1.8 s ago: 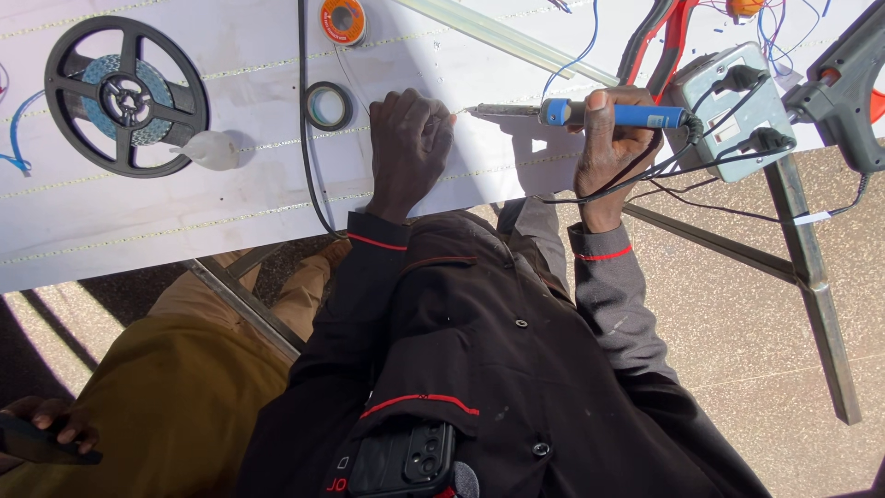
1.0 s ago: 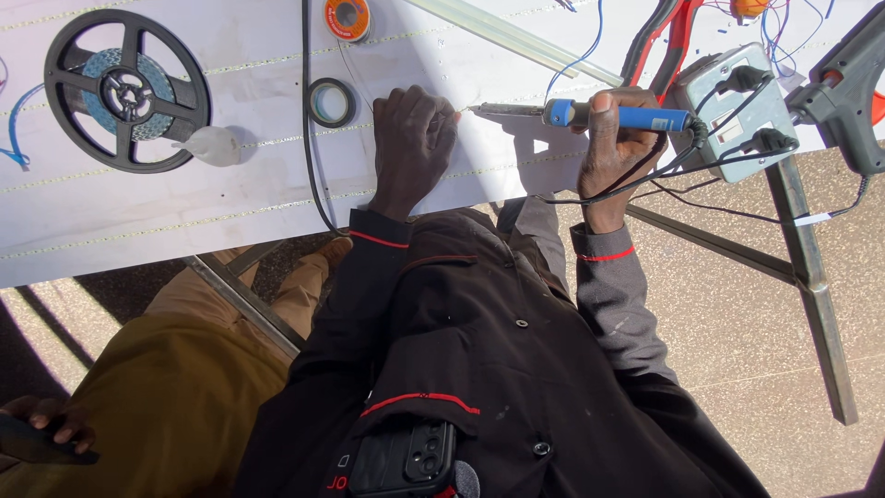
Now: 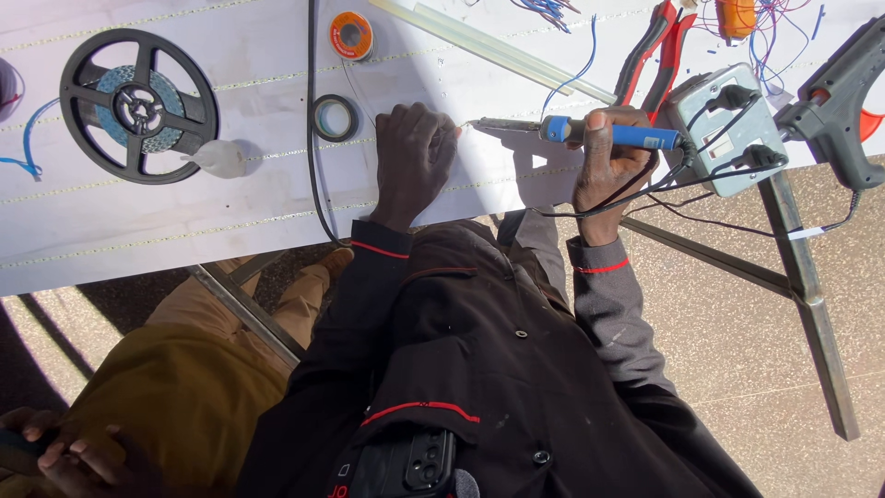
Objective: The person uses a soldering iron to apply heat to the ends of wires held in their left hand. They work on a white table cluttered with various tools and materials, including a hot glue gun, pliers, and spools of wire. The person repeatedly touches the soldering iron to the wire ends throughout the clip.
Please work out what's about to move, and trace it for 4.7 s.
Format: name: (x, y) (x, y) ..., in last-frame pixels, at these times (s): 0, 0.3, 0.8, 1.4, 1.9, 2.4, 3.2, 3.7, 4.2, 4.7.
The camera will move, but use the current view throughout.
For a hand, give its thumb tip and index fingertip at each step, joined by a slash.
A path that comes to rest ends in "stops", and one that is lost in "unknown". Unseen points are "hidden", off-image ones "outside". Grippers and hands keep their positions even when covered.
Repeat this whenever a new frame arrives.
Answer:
blue-handled soldering iron: (571, 130) (571, 131) (572, 130) (584, 129) (651, 128) (647, 132) (678, 125) (703, 103) (695, 114) (660, 110)
pair of translucent glue sticks: (495, 51) (495, 51) (495, 51) (495, 51) (495, 51) (493, 52) (492, 34) outside outside (251, 17)
left hand: (456, 130)/(451, 130) (457, 130)/(452, 130) (457, 130)/(452, 130) (445, 126)/(443, 126) (419, 116)/(429, 108) (411, 71)/(421, 41) (463, 31)/(466, 23) outside (262, 2)/outside (256, 45)/(216, 25)
right hand: (599, 112)/(590, 125) (598, 111)/(590, 126) (598, 112)/(588, 128) (621, 112)/(604, 123) (701, 118)/(680, 121) (695, 130)/(661, 133) (728, 128)/(684, 123) (752, 107)/(715, 105) (740, 117)/(707, 115) (708, 110)/(670, 108)

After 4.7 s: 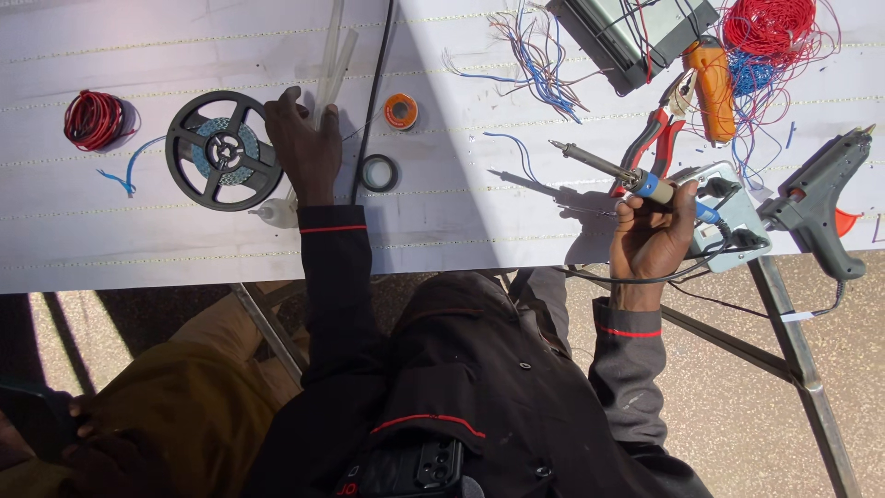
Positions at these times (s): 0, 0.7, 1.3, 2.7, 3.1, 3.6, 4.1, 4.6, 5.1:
blue-handled soldering iron: (655, 190) (662, 184) (651, 175) (627, 144) (626, 151) (590, 152) (578, 150) (547, 176) (544, 173)
short blue wire: (523, 147) (523, 147) (534, 153) (574, 116) stops
left hand: (328, 110)/(301, 93) (373, 123)/(377, 108) (520, 164)/(532, 150) (451, 117)/(466, 110) (460, 112)/(467, 109) (470, 117)/(472, 116) (465, 116)/(473, 114) (467, 118)/(476, 117) (464, 124)/(475, 120)
right hand: (695, 192)/(664, 189) (682, 194)/(670, 182) (665, 199)/(672, 184) (640, 166)/(650, 152) (651, 164)/(645, 152) (627, 146)/(606, 151) (579, 163)/(587, 157) (547, 181)/(560, 179) (551, 176)/(561, 177)

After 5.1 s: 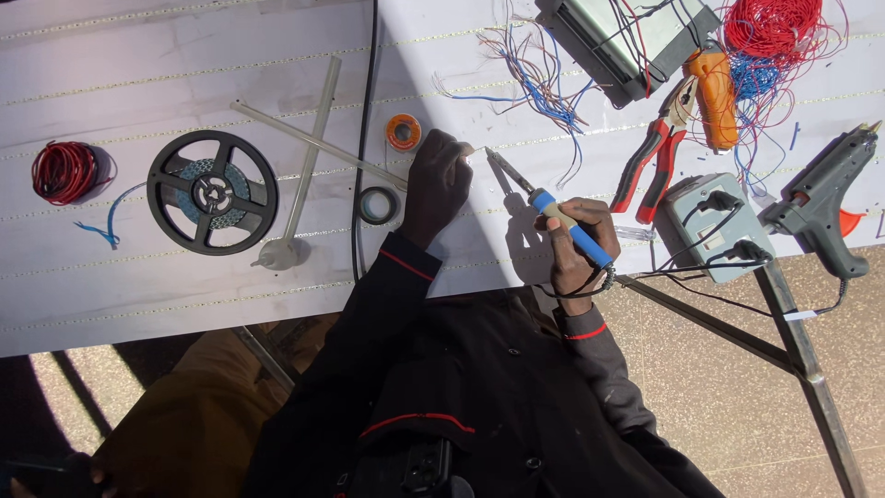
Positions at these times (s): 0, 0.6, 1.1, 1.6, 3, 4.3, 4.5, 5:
right hand: (556, 213)/(566, 211) (554, 218)/(562, 218) (546, 221)/(555, 223) (543, 224)/(553, 222) (541, 228)/(551, 223) (545, 225)/(555, 220) stops

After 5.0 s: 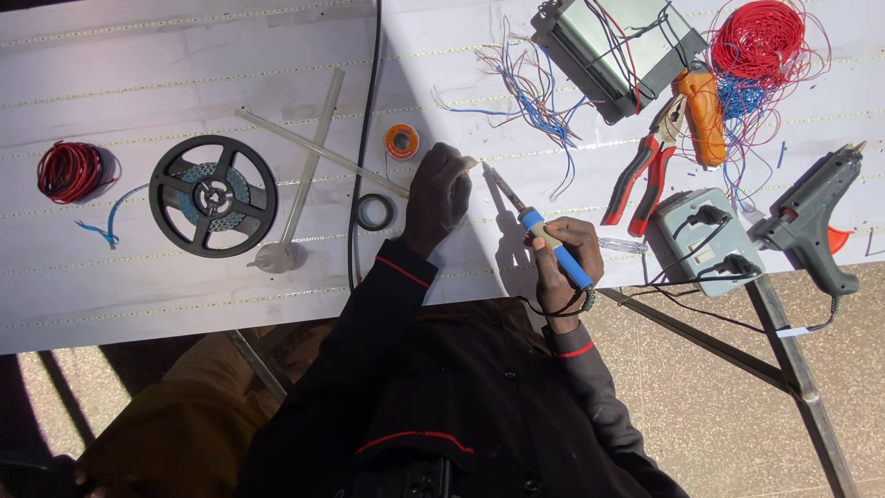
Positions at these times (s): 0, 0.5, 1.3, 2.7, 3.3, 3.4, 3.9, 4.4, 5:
blue-handled soldering iron: (538, 227) (537, 228) (535, 228) (540, 227) (540, 226) (540, 226) (538, 226) (559, 225) (601, 223)
left hand: (463, 167)/(474, 164) (462, 169)/(473, 165) (461, 170)/(472, 163) (465, 168)/(473, 148) (465, 168)/(471, 147) (465, 168)/(473, 147) (466, 167)/(471, 147) stops
right hand: (541, 233)/(550, 232) (541, 233)/(548, 233) (537, 234)/(545, 234) (540, 235)/(548, 233) (542, 234)/(548, 233) (540, 236)/(549, 234) (540, 236)/(548, 233) (567, 231)/(575, 230) (614, 232)/(617, 227)

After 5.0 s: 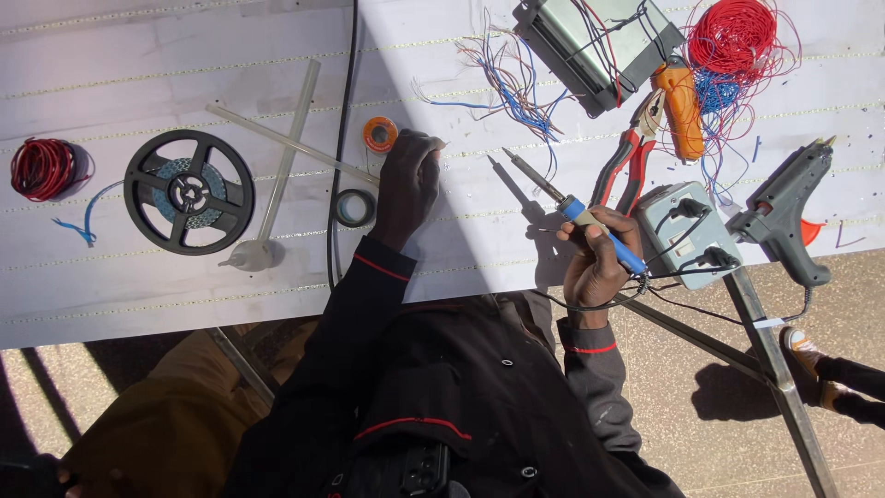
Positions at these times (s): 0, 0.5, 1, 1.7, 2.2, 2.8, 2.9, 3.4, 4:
blue-handled soldering iron: (581, 216) (590, 211) (592, 193) (597, 207) (627, 219) (665, 221) (662, 216) (641, 204) (632, 194)
bundle of blue and orange wire offcuts: (516, 91) (516, 91) (516, 91) (516, 91) (535, 105) (581, 119) stops
left hand: (434, 149)/(444, 142) (428, 156)/(439, 148) (424, 146)/(435, 146) (442, 102)/(454, 113) (482, 84)/(506, 93) (517, 117)/(570, 90) (478, 108)/(506, 87) (510, 104)/(510, 106) (441, 174)/(441, 155)
right hand: (593, 225)/(597, 220) (607, 220)/(606, 213) (609, 204)/(607, 195) (614, 217)/(610, 210) (647, 233)/(644, 228) (688, 239)/(678, 229) (686, 233)/(676, 222) (666, 220)/(656, 210) (659, 211)/(650, 202)

